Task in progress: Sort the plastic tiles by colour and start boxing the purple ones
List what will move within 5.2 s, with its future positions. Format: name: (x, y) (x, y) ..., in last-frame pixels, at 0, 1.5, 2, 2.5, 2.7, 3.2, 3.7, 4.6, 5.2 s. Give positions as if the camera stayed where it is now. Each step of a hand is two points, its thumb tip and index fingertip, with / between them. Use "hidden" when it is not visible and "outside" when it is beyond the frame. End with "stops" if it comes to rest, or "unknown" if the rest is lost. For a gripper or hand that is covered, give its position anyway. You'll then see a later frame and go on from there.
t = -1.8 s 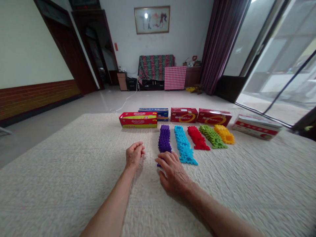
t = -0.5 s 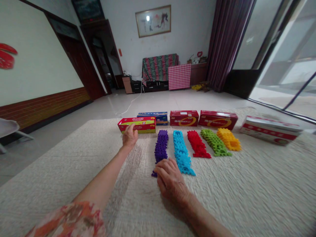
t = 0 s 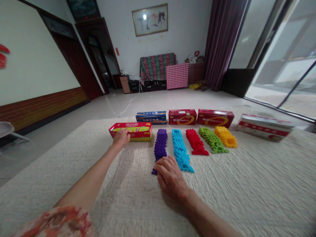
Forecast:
red and yellow cardboard box: (131, 132) (94, 208) (98, 202) (111, 185) (111, 186) (117, 183) (111, 190) (103, 197) (109, 192)
left hand: (128, 135)/(130, 134) (88, 233)/(94, 226) (88, 233)/(94, 228) (79, 187)/(81, 192) (76, 195)/(82, 195) (81, 201)/(87, 188) (87, 173)/(94, 168) (84, 173)/(90, 168) (85, 176)/(93, 166)

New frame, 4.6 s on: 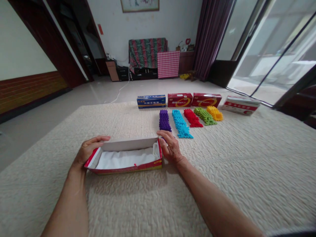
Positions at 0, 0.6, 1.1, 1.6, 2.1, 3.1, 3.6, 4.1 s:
red and yellow cardboard box: (125, 158) (130, 155) (131, 154) (132, 144) (128, 141) (134, 138) stops
left hand: (104, 142)/(107, 140) (106, 144)/(110, 138) (98, 152)/(98, 143) (102, 147)/(105, 134) (137, 151)/(141, 146) (131, 132)/(131, 136) (132, 129)/(134, 129) (109, 130)/(113, 126)
right hand: (161, 139)/(156, 135) (163, 139)/(159, 135) (167, 138)/(164, 134) (160, 142)/(156, 138) (155, 149)/(151, 146) (168, 141)/(167, 132) (166, 139)/(168, 133) (168, 139)/(167, 138)

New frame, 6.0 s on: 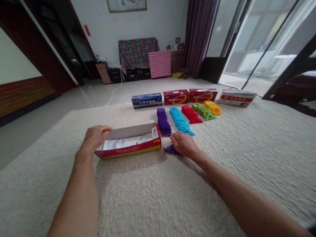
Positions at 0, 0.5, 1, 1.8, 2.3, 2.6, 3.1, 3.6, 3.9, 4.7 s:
red and yellow cardboard box: (129, 142) (130, 142) (131, 140) (135, 138) (137, 134) (137, 132) (131, 134) (131, 121) stops
purple open-frame square tile: hidden hidden (166, 132) (172, 122) (122, 144) (119, 145) (120, 131) stops
left hand: (109, 131)/(113, 130) (108, 130)/(112, 130) (110, 130)/(114, 130) (111, 125)/(113, 127) (108, 124)/(111, 124) (108, 122)/(112, 121) (113, 120)/(117, 119) (136, 141)/(138, 136) (127, 141)/(133, 145) (141, 143)/(146, 141)
right hand: (172, 136)/(173, 142) (175, 136)/(174, 142) (170, 127)/(168, 127) (170, 116)/(171, 115) (119, 135)/(121, 138) (117, 135)/(119, 137) (134, 113)/(136, 116) (169, 121)/(167, 123) (169, 121)/(167, 123) (167, 125)/(166, 124)

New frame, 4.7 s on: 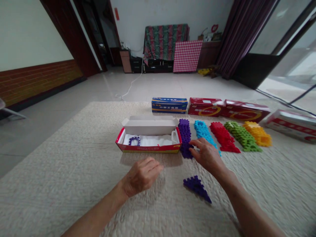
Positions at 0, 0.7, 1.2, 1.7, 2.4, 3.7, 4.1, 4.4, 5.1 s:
purple window tile: hidden (189, 149) (191, 150) (184, 129) (134, 140) (134, 142) stops
left hand: (157, 170)/(164, 168) (162, 166)/(168, 168) (161, 168)/(167, 169) (161, 170)/(168, 169) (162, 170)/(167, 168) (150, 166)/(158, 165) stops
right hand: (191, 147)/(189, 144) (194, 149)/(191, 147) (194, 149)/(192, 148) (186, 127)/(187, 128) (138, 135)/(134, 137) (187, 119)/(184, 118) (186, 119)/(185, 119) (186, 119)/(185, 121) (186, 118)/(185, 117)

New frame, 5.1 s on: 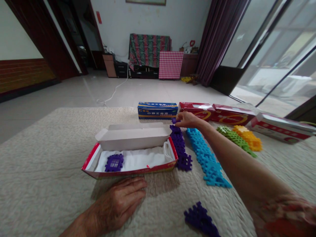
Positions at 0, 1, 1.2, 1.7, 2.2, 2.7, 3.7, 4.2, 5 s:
solid purple square tile: (176, 121) (136, 156) (135, 157) (134, 160) stops
purple window tile: (185, 162) (185, 162) (185, 162) (185, 162) (185, 162) (185, 161) (185, 184) (155, 145) (152, 157)
right hand: (177, 125)/(177, 123) (136, 164)/(133, 155) (134, 164)/(133, 155) (167, 134)/(167, 136) (188, 159)/(185, 154) (189, 159)/(184, 153) (192, 194)/(181, 178) (156, 154)/(150, 141) (175, 142)/(174, 143)

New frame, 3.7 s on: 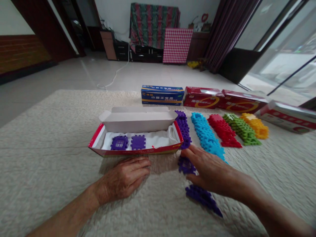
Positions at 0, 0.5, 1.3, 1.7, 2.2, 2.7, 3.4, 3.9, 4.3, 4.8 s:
purple window tile: (187, 165) (160, 129) (157, 140) stops
purple window tile: hidden hidden hidden (185, 144) (186, 144) (195, 149) (192, 161) (172, 128) (145, 136) (139, 142)
left hand: (144, 176)/(151, 173) (144, 176)/(152, 174) (143, 175)/(151, 172) (142, 175)/(151, 172) (142, 175)/(152, 172) (142, 175)/(151, 172) (143, 175)/(152, 173) (140, 179)/(148, 176) (138, 176)/(145, 174) (139, 176)/(145, 173)
right hand: (194, 174)/(185, 160) (162, 137)/(156, 124) (182, 125)/(181, 126) (190, 140)/(190, 136) (190, 140)/(190, 137) (198, 145)/(196, 145) (197, 166)/(189, 159) (168, 136)/(168, 126) (145, 143)/(141, 135) (141, 137)/(142, 133)

